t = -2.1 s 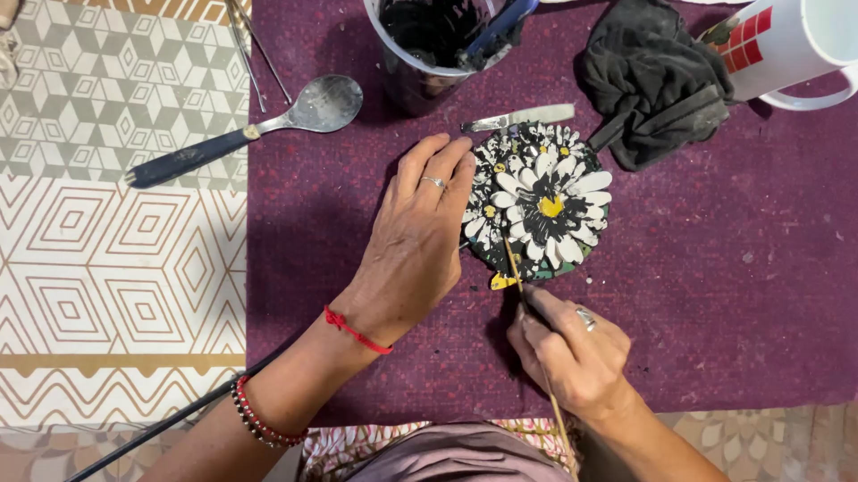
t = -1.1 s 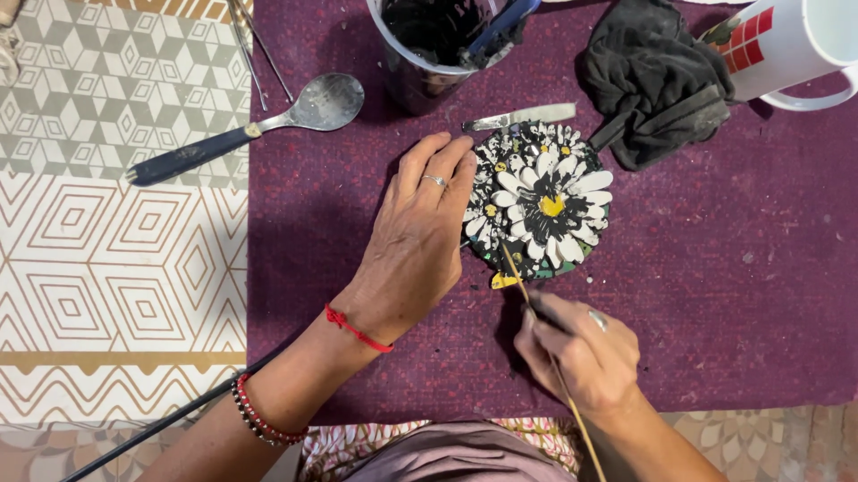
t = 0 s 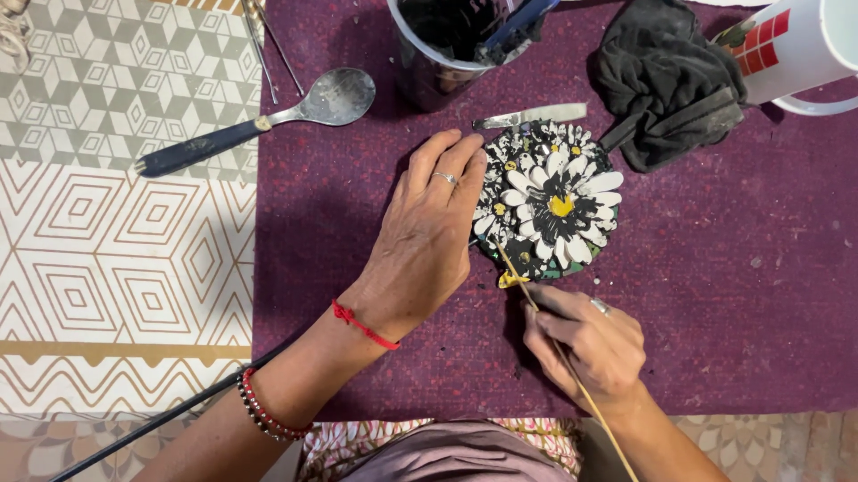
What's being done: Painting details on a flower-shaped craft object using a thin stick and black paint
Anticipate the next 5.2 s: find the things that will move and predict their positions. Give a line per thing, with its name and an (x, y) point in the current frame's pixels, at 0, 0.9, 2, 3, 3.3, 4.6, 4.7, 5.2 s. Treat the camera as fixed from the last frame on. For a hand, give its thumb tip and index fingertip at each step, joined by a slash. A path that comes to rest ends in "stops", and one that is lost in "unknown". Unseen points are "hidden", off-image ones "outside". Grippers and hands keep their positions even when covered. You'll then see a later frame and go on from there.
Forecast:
thin wooden stick: (566, 363) (650, 354) (681, 242) (609, 394) (602, 395) (592, 380) (594, 374) (596, 373)
left hand: (453, 203)/(483, 151) (441, 174)/(466, 120) (487, 79)/outside (451, 224)/(482, 179) (450, 229)/(484, 177) stops
right hand: (524, 316)/(547, 326) (582, 281)/(603, 300) (605, 151)/(627, 179) (556, 331)/(583, 353) (553, 334)/(580, 358) (552, 328)/(577, 352) (554, 324)/(580, 343) (553, 322)/(576, 339)

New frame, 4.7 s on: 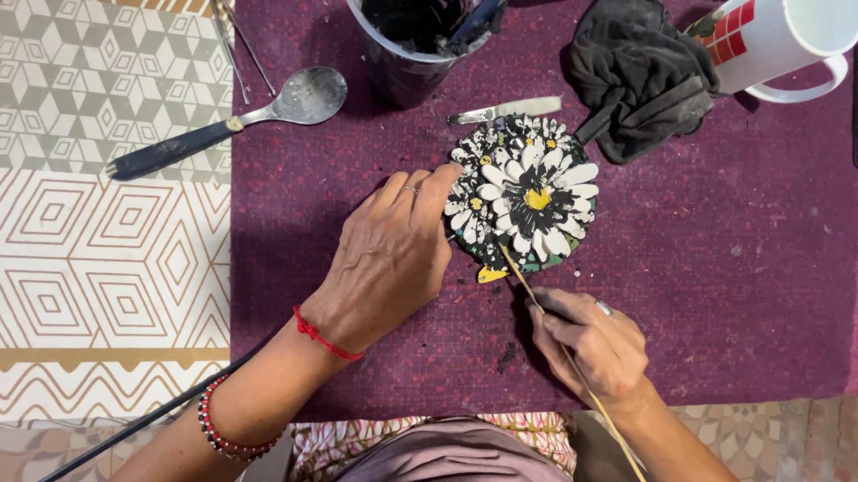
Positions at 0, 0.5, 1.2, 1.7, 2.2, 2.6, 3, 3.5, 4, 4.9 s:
right hand: (532, 314)/(557, 331) (530, 312)/(552, 328) (524, 319)/(536, 325) (524, 319)/(541, 330) (527, 320)/(541, 328) (522, 319)/(534, 325) (516, 324)/(530, 331) (520, 320)/(539, 332) (518, 320)/(541, 340) (513, 312)/(539, 334)

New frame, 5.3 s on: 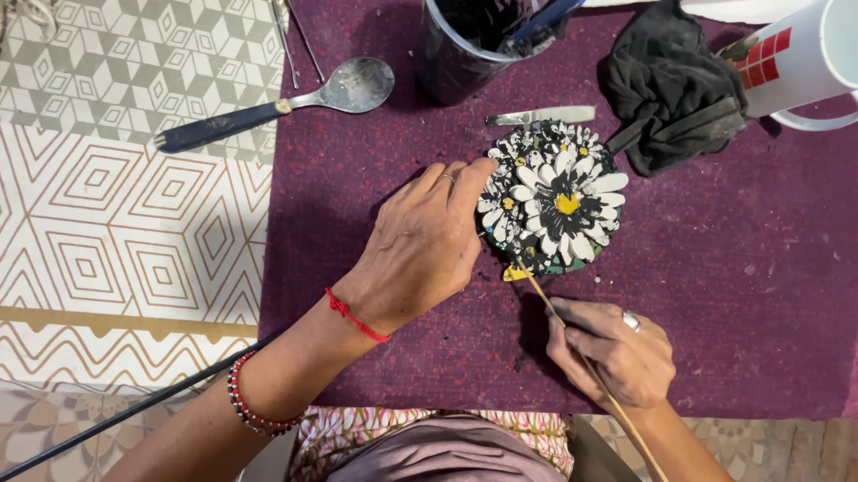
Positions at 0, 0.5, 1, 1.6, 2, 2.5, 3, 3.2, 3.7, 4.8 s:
thin wooden stick: (593, 371) (672, 304) (644, 292) (682, 221) (723, 252) (641, 295) (651, 370) (658, 378) (659, 368) (655, 368)
clear plastic cup of black paint: (480, 37) (480, 37) (480, 37) (491, 4) (477, 1) (487, 13) (477, 61) stops
left hand: (459, 225)/(493, 169) (497, 142)/(394, 100) (508, 78)/outside (500, 89)/outside (505, 72)/outside (514, 83)/outside (482, 127)/outside (474, 180)/(491, 169) (475, 237)/(458, 237) (474, 238)/(454, 239)
right hand: (544, 316)/(572, 340) (625, 213)/(658, 242) (581, 193)/(590, 215) (571, 108)/(607, 129) (641, 145)/(659, 185) (581, 200)/(591, 222) (579, 313)/(600, 328) (583, 316)/(614, 336) (582, 314)/(607, 333) (580, 310)/(605, 334)

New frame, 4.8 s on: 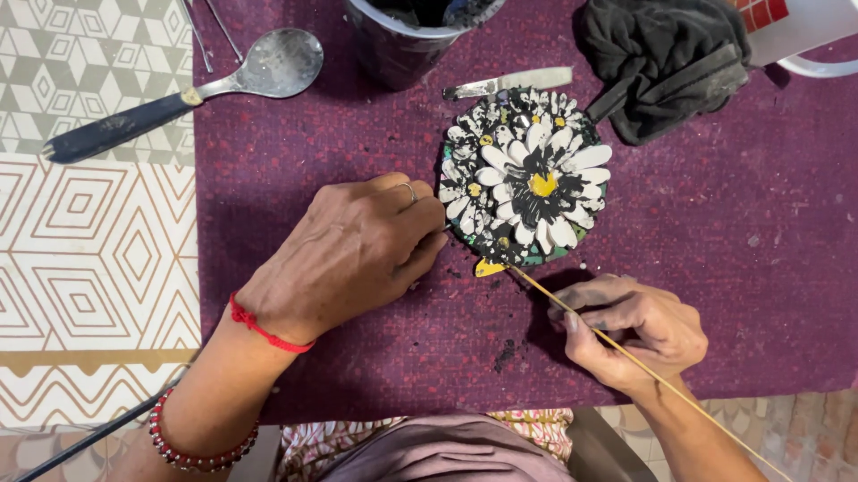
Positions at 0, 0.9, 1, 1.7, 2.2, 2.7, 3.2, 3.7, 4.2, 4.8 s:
thin wooden stick: (648, 370) (646, 372) (646, 366) (640, 358) (634, 354) (620, 348) (623, 355) (621, 352) (623, 356) (631, 358)
right hand: (563, 306)/(592, 332) (558, 313)/(585, 335) (559, 306)/(584, 329) (559, 299)/(576, 321) (552, 301)/(569, 315) (548, 300)/(565, 309) (548, 310)/(568, 319) (547, 307)/(563, 315) (547, 311)/(568, 325) (548, 308)/(572, 323)

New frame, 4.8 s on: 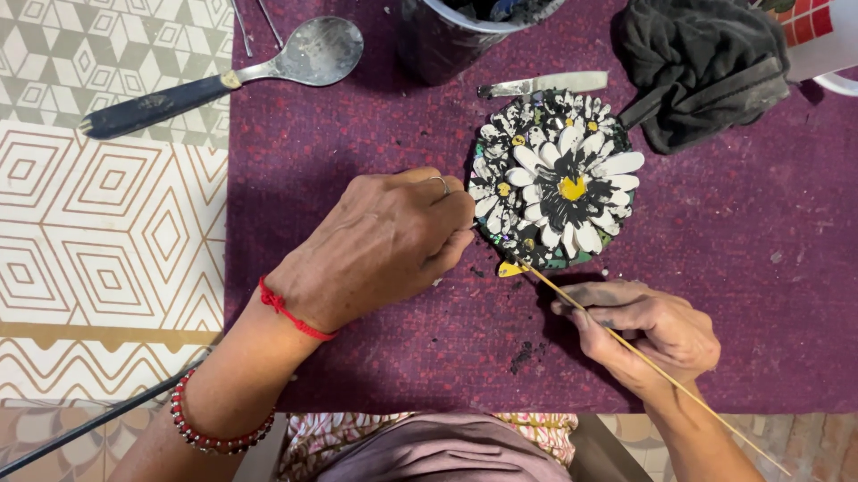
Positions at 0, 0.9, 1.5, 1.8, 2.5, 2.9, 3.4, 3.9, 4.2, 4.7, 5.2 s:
thin wooden stick: (654, 367) (655, 367) (664, 367) (670, 370) (666, 375) (655, 374) (655, 371) (650, 369) (656, 375) (670, 379) (672, 379)
right hand: (571, 312)/(595, 328) (572, 309)/(594, 327) (581, 305)/(601, 324) (585, 305)/(598, 330) (583, 307)/(609, 333) (578, 312)/(613, 339) (580, 309)/(613, 335) (580, 310)/(611, 335) (581, 313)/(613, 337) (593, 312)/(623, 339) (594, 313)/(624, 338)

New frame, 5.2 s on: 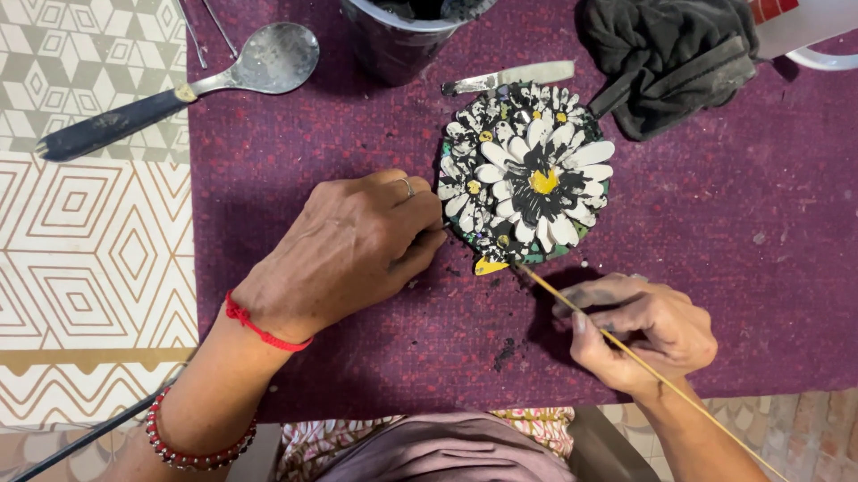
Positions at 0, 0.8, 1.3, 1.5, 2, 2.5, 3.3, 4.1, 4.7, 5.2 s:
thin wooden stick: (650, 371) (650, 375) (653, 375) (653, 377) (662, 374) (672, 374) (677, 377) (672, 371) (685, 376) (677, 375)
right hand: (571, 308)/(603, 332) (573, 311)/(605, 336) (575, 311)/(608, 336) (574, 315)/(611, 342) (576, 306)/(605, 328) (585, 307)/(608, 330) (585, 307)/(617, 334) (581, 305)/(604, 328) (618, 316)/(639, 337) (587, 305)/(615, 333)

